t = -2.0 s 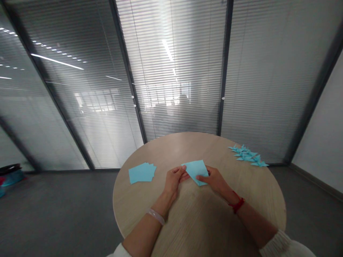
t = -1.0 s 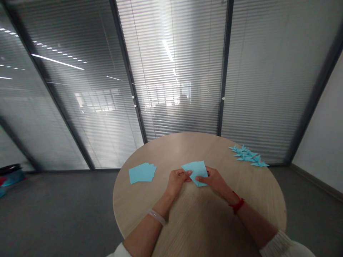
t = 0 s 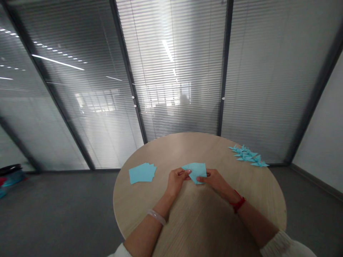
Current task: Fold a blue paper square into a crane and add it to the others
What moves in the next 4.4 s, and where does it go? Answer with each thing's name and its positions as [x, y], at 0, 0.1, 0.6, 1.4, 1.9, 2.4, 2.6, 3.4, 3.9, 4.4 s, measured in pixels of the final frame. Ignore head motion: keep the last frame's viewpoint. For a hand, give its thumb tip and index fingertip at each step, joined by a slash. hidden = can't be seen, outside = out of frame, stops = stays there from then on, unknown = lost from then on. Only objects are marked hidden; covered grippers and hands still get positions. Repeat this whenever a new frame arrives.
left hand: [193, 171]/[192, 175] [192, 171]/[192, 175] [196, 174]/[194, 180] [198, 178]/[196, 182] [197, 177]/[195, 181] [198, 178]/[197, 183] [198, 178]/[196, 185] [194, 173]/[193, 178] [192, 170]/[192, 175] [188, 168]/[189, 172]
right hand: [197, 179]/[195, 177] [197, 179]/[195, 176] [197, 178]/[195, 176] [197, 177]/[197, 177] [200, 170]/[198, 177] [197, 175]/[198, 178] [198, 174]/[199, 178] [197, 176]/[195, 178] [195, 178]/[196, 181] [195, 180]/[195, 182]

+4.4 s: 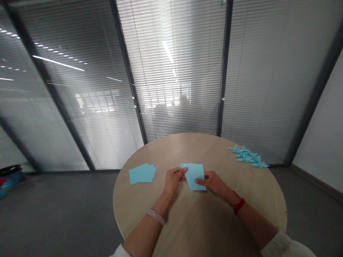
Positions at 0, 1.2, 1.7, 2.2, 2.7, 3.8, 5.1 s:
partly folded blue paper: [195, 175] [194, 174] [195, 177] [190, 179] [189, 179] [194, 186] [194, 190]
left hand: [188, 168]/[188, 173] [189, 169]/[193, 170] [189, 169]/[192, 172] [185, 167]/[189, 170] [188, 169]/[190, 171] [195, 174]/[195, 173] [189, 167]/[189, 174]
right hand: [195, 181]/[195, 182] [194, 179]/[192, 179] [200, 171]/[197, 167] [196, 179]/[189, 175] [197, 180]/[188, 175] [192, 182]/[193, 187] [191, 189]/[194, 192]

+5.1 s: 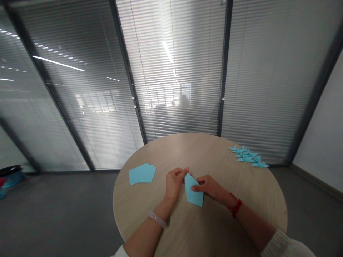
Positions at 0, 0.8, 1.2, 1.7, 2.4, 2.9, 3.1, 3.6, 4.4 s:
partly folded blue paper: [194, 191] [195, 190] [195, 190] [195, 191] [195, 188] [194, 191] [195, 191] [193, 188] [190, 183]
left hand: [189, 168]/[190, 175] [193, 172]/[193, 175] [193, 172]/[191, 177] [189, 168]/[190, 178] [193, 172]/[191, 177] [196, 175]/[193, 180] [196, 176]/[193, 180] [192, 171]/[189, 176] [190, 170]/[189, 173]
right hand: [191, 189]/[194, 192] [192, 188]/[194, 191] [192, 188]/[194, 192] [192, 190]/[196, 194] [192, 186]/[195, 190] [193, 179]/[200, 188] [193, 180]/[203, 187] [194, 179]/[202, 187] [195, 178]/[198, 188]

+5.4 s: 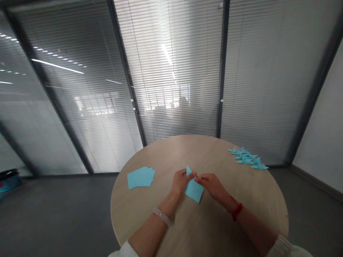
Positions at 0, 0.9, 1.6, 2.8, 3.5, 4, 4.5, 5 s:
partly folded blue paper: [193, 187] [191, 185] [190, 180] [193, 179] [197, 187] [190, 180] [189, 173] [188, 170]
left hand: [197, 174]/[195, 177] [193, 174]/[191, 177] [190, 170]/[189, 174] [192, 176]/[181, 162] [195, 185]/[189, 188] [192, 176]/[191, 178] [188, 172]/[190, 172] [185, 168]/[188, 166]
right hand: [195, 179]/[199, 187] [194, 180]/[195, 186] [197, 177]/[197, 185] [198, 174]/[194, 171] [197, 175]/[196, 181] [194, 184]/[190, 178] [196, 181]/[192, 183] [197, 178]/[195, 176]

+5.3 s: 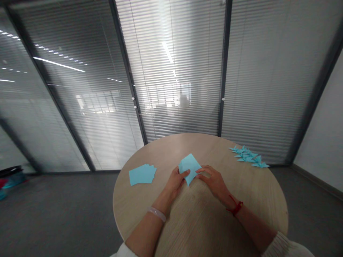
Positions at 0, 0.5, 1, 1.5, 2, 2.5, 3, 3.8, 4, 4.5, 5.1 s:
partly folded blue paper: [190, 168] [190, 169] [190, 172] [190, 178] [191, 180] [190, 181] [193, 184] [196, 178] [197, 178] [195, 188] [194, 190]
left hand: [192, 171]/[190, 166] [193, 173]/[192, 168] [183, 164]/[184, 163] [192, 176]/[191, 173] [191, 176]/[192, 176] [191, 176]/[192, 176] [194, 179]/[194, 178] [193, 175]/[193, 169] [197, 176]/[196, 170] [194, 174]/[192, 173] [195, 175]/[193, 178]
right hand: [197, 174]/[196, 173] [198, 173]/[198, 172] [199, 174]/[198, 175] [198, 177]/[195, 176] [197, 178]/[195, 178] [197, 177]/[196, 174] [199, 177]/[196, 176] [199, 172]/[196, 172] [199, 173]/[197, 173] [196, 177]/[196, 179] [195, 179]/[195, 181]

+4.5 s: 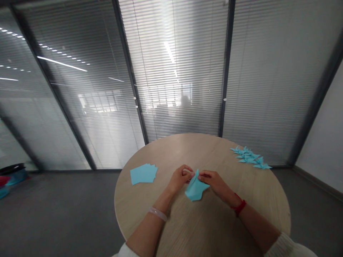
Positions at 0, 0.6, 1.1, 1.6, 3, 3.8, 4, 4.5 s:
partly folded blue paper: [196, 188] [196, 190] [193, 193] [194, 198] [196, 178] [195, 189] [195, 188] [196, 183]
left hand: [196, 174]/[193, 173] [197, 175]/[195, 178] [198, 176]/[197, 177] [198, 174]/[197, 178] [193, 170]/[187, 176] [196, 177]/[193, 175] [195, 171]/[193, 170] [192, 169]/[195, 174]
right hand: [197, 177]/[197, 179] [197, 179]/[196, 181] [195, 182]/[196, 186] [194, 185]/[200, 190] [205, 166]/[199, 166] [197, 181]/[198, 180] [197, 179]/[198, 180] [200, 176]/[198, 177]

